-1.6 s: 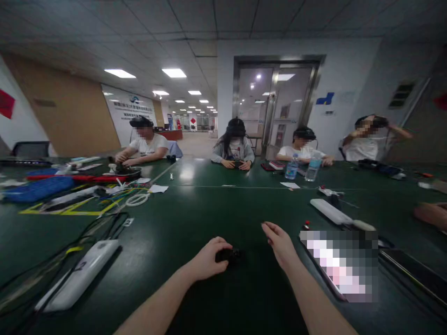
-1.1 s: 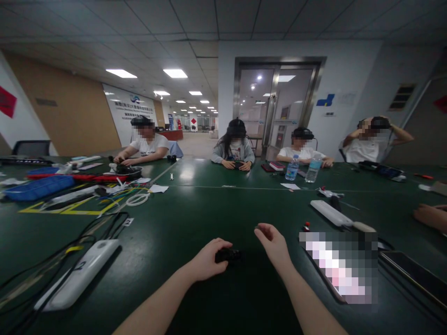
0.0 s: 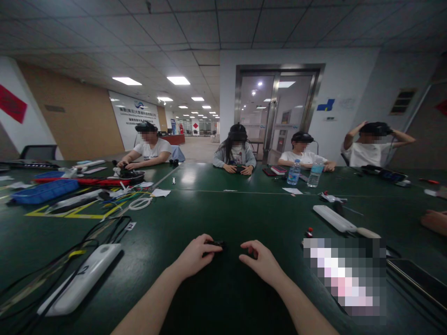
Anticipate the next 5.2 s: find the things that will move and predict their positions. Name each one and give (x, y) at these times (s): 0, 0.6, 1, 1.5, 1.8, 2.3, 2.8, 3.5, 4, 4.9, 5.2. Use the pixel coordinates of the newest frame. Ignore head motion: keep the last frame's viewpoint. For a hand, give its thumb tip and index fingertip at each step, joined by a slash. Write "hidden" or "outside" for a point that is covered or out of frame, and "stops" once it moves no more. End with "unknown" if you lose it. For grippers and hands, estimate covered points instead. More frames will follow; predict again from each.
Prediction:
small black card reader: (216, 245) (146, 229) stops
left hand: (211, 255)/(222, 249) (147, 229)/(144, 227) stops
right hand: (241, 257)/(241, 248) (260, 245)/(256, 242) stops

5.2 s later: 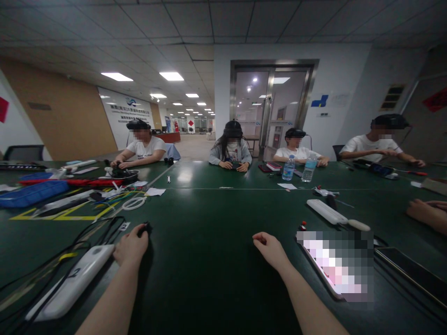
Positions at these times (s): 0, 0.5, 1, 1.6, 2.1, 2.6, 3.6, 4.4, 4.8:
small black card reader: (144, 229) (145, 229) (145, 229) (224, 233) (228, 245) stops
tiny memory card: hidden hidden hidden hidden hidden (270, 221) (270, 221) (240, 235) hidden
left hand: (145, 230)/(141, 226) (146, 229)/(143, 226) (147, 228)/(143, 226) (222, 238)/(221, 221) (228, 251)/(229, 232) (227, 250)/(229, 234) (226, 251)/(229, 235) (226, 253)/(230, 235) (227, 252)/(230, 239)
right hand: (256, 241)/(252, 239) (256, 242)/(252, 238) (256, 242)/(252, 238) (254, 240)/(252, 237) (236, 255)/(232, 245) (268, 222)/(271, 221) (268, 223)/(270, 222) (241, 240)/(241, 234) (234, 252)/(230, 246)

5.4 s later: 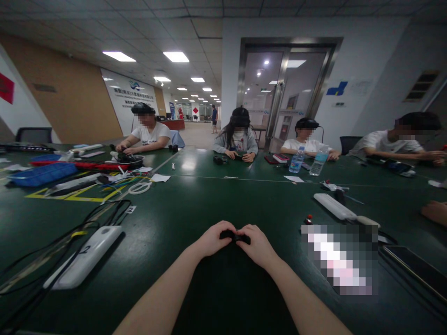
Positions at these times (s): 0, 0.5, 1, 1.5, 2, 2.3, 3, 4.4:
small black card reader: (230, 235) (202, 213) (155, 211) (156, 211) (155, 211) (156, 211) (156, 211) hidden
left hand: (230, 241)/(237, 235) (200, 218)/(205, 213) (152, 212)/(152, 208) stops
right hand: (239, 242)/(234, 236) (255, 229)/(253, 223) (261, 227)/(258, 223) stops

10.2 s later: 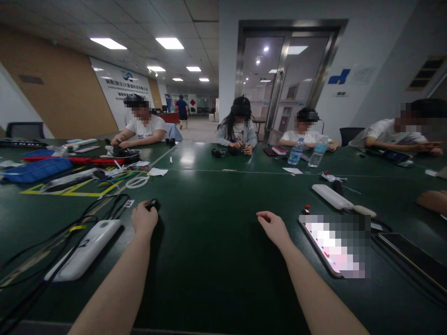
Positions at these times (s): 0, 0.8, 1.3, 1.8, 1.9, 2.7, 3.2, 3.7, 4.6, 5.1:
small black card reader: (153, 205) (153, 204) (154, 205) (157, 204) (157, 204) (227, 228) stops
tiny memory card: hidden hidden hidden hidden hidden hidden hidden (255, 207) (267, 207) (266, 206)
left hand: (153, 207)/(147, 203) (153, 207)/(146, 203) (154, 207)/(147, 204) (157, 207)/(150, 203) (157, 207)/(150, 203) (225, 233)/(226, 216) (229, 239)/(231, 220) (228, 240)/(230, 221) (227, 238)/(232, 225) (226, 238)/(232, 225)
right hand: (260, 218)/(257, 215) (260, 218)/(257, 215) (260, 219)/(257, 215) (260, 218)/(257, 215) (260, 218)/(257, 215) (254, 220)/(250, 216) (238, 242)/(236, 234) (254, 214)/(253, 209) (265, 208)/(266, 205) (265, 208)/(266, 206)

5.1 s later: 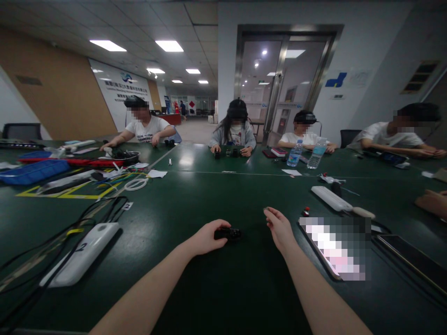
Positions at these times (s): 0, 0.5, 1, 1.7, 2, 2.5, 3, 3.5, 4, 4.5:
small black card reader: (228, 234) (227, 234) (227, 233) (227, 233) (227, 234) (226, 236) (228, 230) (161, 207) stops
tiny memory card: (265, 208) (266, 209) (265, 209) (241, 222) hidden hidden hidden hidden hidden hidden
left hand: (226, 241)/(231, 228) (225, 242)/(230, 227) (225, 241)/(231, 228) (225, 242)/(232, 229) (226, 242)/(231, 230) (226, 242)/(235, 238) (219, 236)/(230, 231) (157, 209)/(158, 204) stops
right hand: (264, 210)/(265, 208) (265, 209)/(266, 208) (263, 210)/(264, 208) (242, 227)/(241, 221) (234, 239)/(230, 232) (233, 240)/(229, 236) (237, 238)/(234, 226) (253, 221)/(251, 218) stops

